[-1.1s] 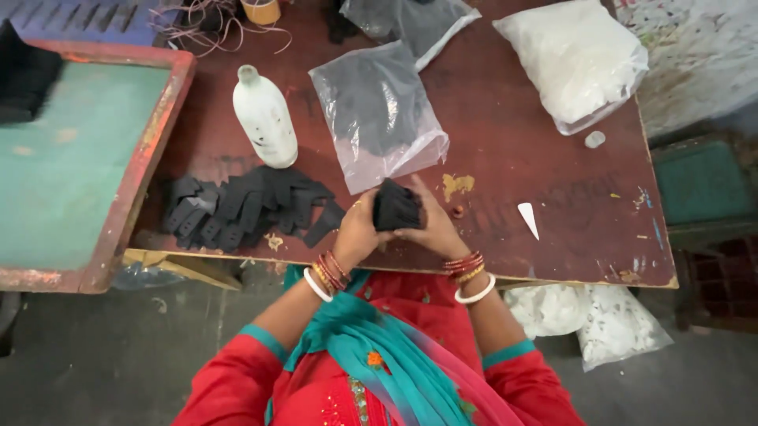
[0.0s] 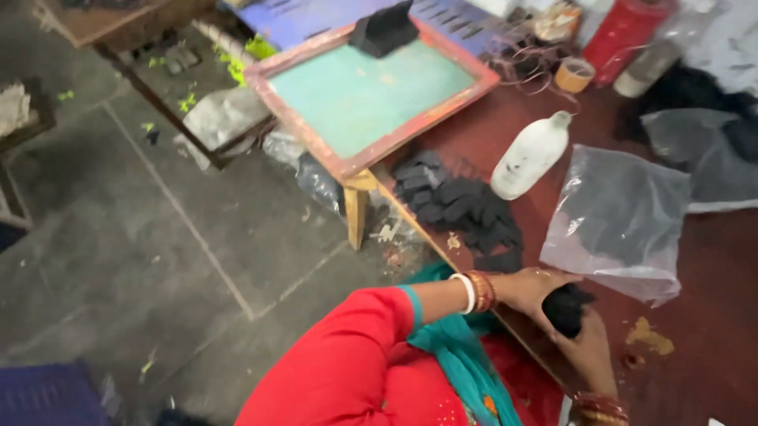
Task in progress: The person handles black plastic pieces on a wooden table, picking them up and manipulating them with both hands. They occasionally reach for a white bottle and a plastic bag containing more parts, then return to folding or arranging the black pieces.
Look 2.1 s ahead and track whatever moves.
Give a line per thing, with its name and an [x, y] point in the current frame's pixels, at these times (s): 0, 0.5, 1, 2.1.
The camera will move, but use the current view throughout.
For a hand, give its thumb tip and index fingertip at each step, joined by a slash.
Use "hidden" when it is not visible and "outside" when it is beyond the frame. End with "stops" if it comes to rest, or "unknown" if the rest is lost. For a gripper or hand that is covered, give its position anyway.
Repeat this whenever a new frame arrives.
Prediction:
stack of black plastic pieces: [566, 309] [574, 296] [579, 314] [432, 104]
left hand: [558, 331]/[583, 271] [569, 329]/[587, 273] [559, 331]/[591, 284] [447, 191]/[446, 174]
right hand: [556, 325]/[584, 302] [541, 313]/[572, 298] [557, 329]/[589, 308] [429, 129]/[441, 104]

